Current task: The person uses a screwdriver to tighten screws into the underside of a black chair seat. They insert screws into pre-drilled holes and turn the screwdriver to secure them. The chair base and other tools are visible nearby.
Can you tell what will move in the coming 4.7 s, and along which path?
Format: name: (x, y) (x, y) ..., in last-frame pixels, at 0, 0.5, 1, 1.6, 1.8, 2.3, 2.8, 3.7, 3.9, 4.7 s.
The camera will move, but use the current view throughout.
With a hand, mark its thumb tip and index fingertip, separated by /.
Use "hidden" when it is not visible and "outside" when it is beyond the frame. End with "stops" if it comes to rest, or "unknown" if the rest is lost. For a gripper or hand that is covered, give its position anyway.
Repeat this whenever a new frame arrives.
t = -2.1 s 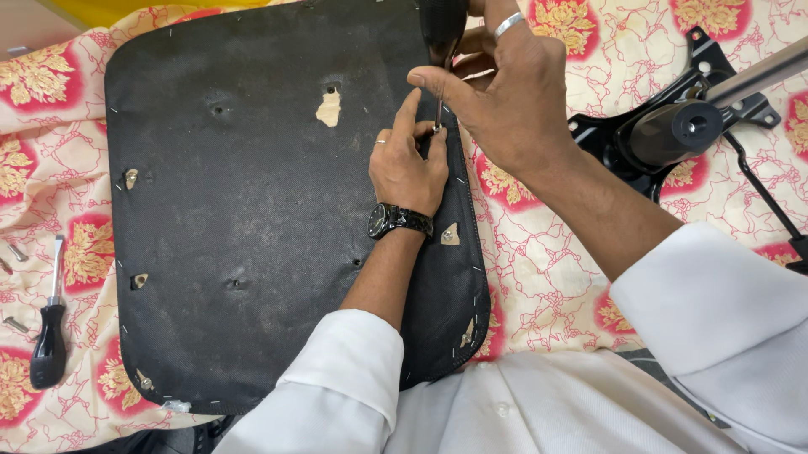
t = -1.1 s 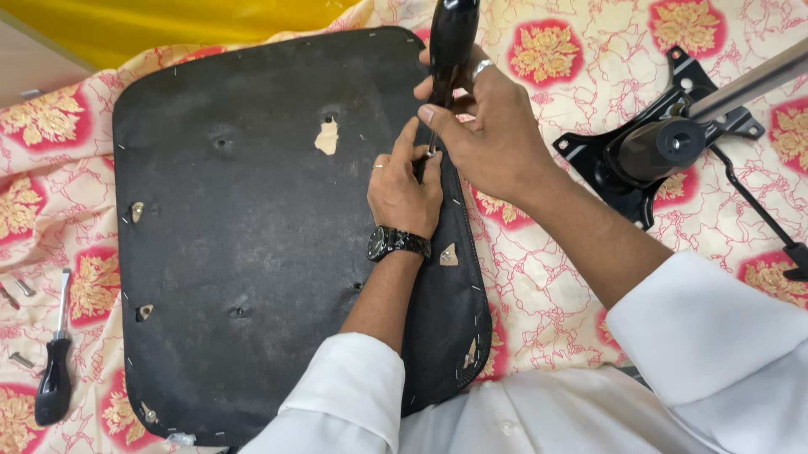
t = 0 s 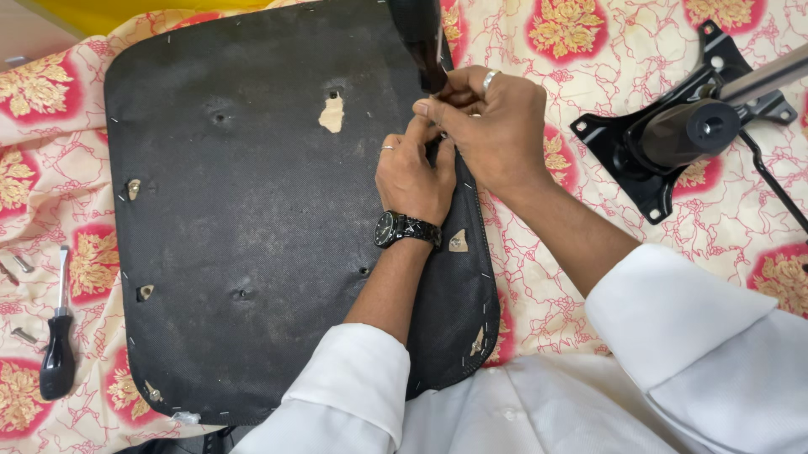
large black-handled screwdriver: (425, 53) (470, 48) (483, 48) (453, 62) (462, 66) (505, 74) (495, 146) (449, 132) stops
left hand: (447, 145)/(432, 120) (445, 145)/(425, 105) (447, 145)/(428, 107) (450, 150)/(434, 110) (450, 152)/(434, 114) (453, 149)/(446, 128) (447, 150)/(441, 138) (443, 146)/(426, 118) (443, 145)/(424, 121) (443, 144)/(427, 126)
right hand: (424, 98)/(438, 82) (445, 106)/(446, 93) (449, 112)/(456, 101) (442, 119)/(443, 107) (440, 120)/(446, 109) (474, 104)/(480, 94) (473, 184)/(480, 181) (455, 114)/(465, 126) (445, 114)/(457, 133) (457, 109)/(470, 126)

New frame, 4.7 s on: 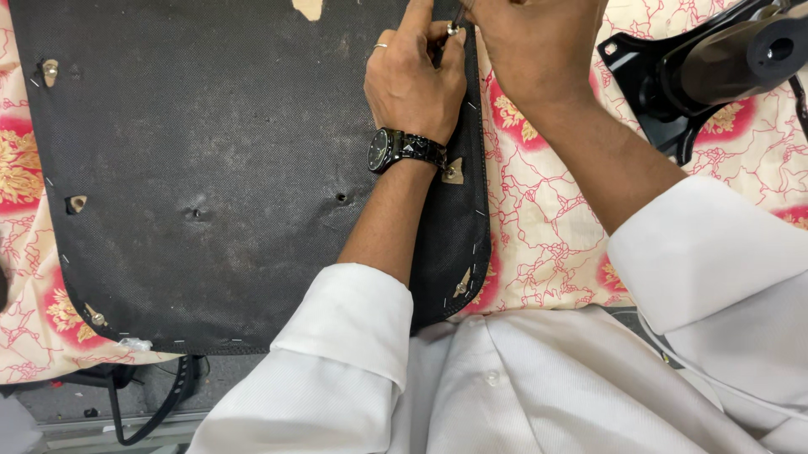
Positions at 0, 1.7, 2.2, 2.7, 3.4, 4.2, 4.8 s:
large black-handled screwdriver: (460, 13) hidden hidden hidden outside outside outside

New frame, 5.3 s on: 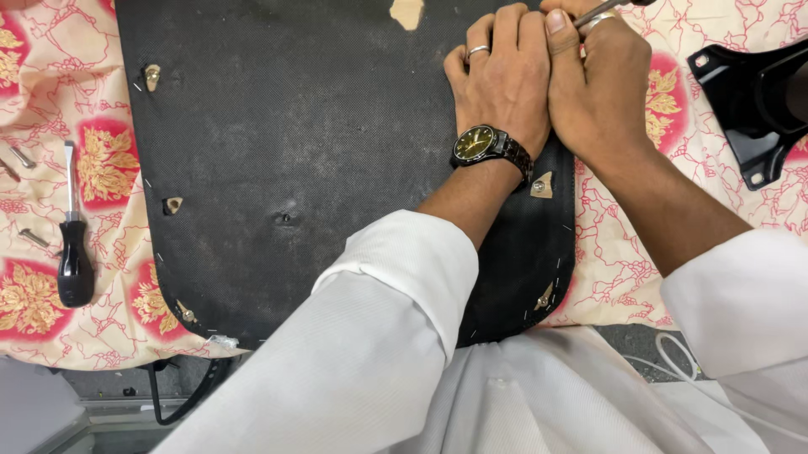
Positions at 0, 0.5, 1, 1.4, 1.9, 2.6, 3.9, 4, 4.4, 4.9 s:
large black-handled screwdriver: (621, 4) outside outside outside outside outside outside outside outside outside
silver screw: hidden (557, 42) (556, 42) hidden hidden hidden hidden hidden (577, 24) (577, 18)
left hand: (543, 47)/(540, 24) (559, 46)/(552, 34) (560, 47)/(554, 37) (569, 44)/(568, 27) (572, 32)/(569, 17) (579, 30)/(568, 10) (573, 36)/(570, 19) (572, 35)/(569, 18) (579, 34)/(571, 15) (570, 37)/(562, 24)
right hand: (562, 19)/(550, 14) (570, 16)/(578, 11) (576, 15)/(574, 3) (589, 7)/(592, 5) (592, 6)/(592, 5) (583, 6)/(587, 3) outside/(595, 0) outside outside outside

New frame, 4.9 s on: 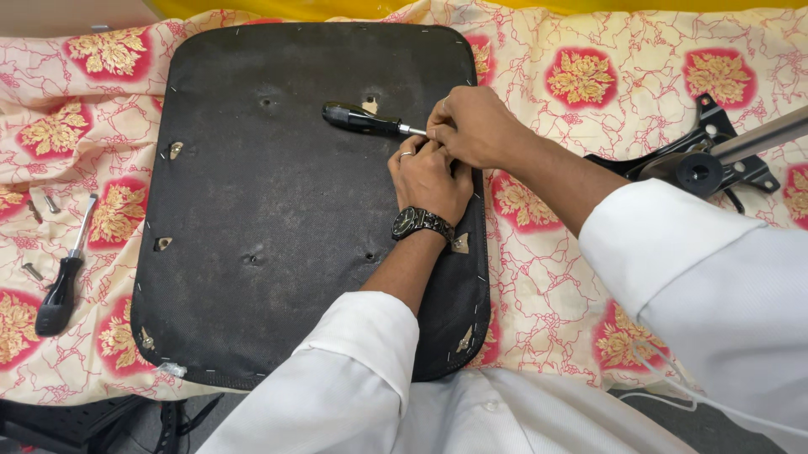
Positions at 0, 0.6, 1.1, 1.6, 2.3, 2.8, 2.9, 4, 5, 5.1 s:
large black-handled screwdriver: (376, 125) (455, 44) (506, 46) (500, 65) (468, 80) (486, 57) (484, 59) (473, 47) (472, 53) (476, 54)
left hand: (462, 159)/(457, 152) (465, 149)/(460, 141) (468, 145)/(462, 142) (467, 147)/(460, 141) (462, 153)/(460, 140) (465, 146)/(462, 133) (464, 146)/(461, 133) (457, 144)/(453, 129) stops
right hand: (436, 131)/(437, 129) (463, 101)/(463, 107) (476, 110)/(479, 100) (471, 123)/(473, 114) (460, 126)/(462, 122) (464, 118)/(465, 113) (462, 120)/(464, 117) (457, 121)/(454, 109) stops

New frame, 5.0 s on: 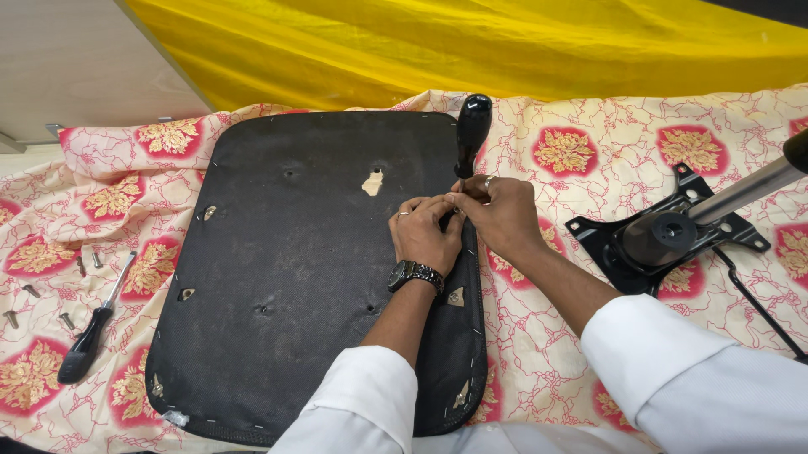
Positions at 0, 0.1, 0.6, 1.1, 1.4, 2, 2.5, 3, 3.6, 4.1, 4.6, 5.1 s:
large black-handled screwdriver: (468, 148) (471, 148) (474, 145) (483, 142) (484, 135) (466, 147) (470, 147) (469, 152) (450, 155) (450, 149) (460, 158) (453, 149)

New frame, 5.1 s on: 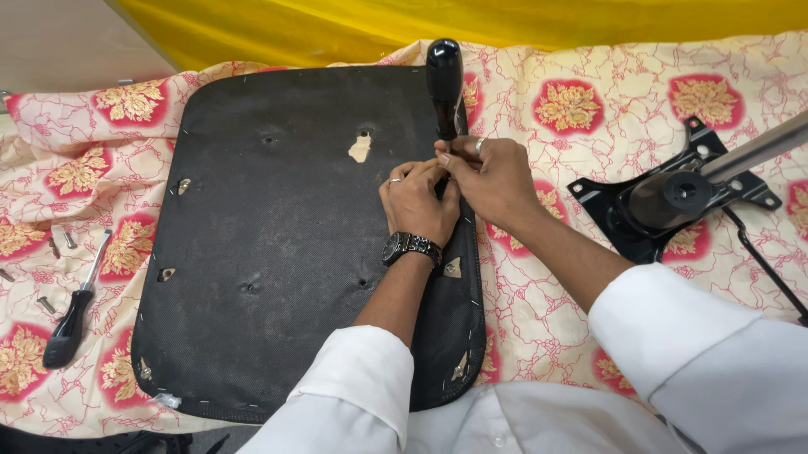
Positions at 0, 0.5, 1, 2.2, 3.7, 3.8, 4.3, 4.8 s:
large black-handled screwdriver: (446, 103) (446, 111) (454, 113) (455, 120) (448, 127) (451, 125) (462, 125) (469, 129)
left hand: (454, 184)/(449, 171) (452, 186)/(449, 175) (453, 188)/(450, 175) (455, 190)/(449, 178) (455, 195)/(451, 182) stops
right hand: (445, 159)/(445, 148) (443, 160)/(450, 155) (446, 162)/(452, 157) (446, 165)/(452, 155) (445, 169)/(446, 160) (445, 168)/(445, 161) (447, 169)/(446, 159) (448, 175)/(458, 172)

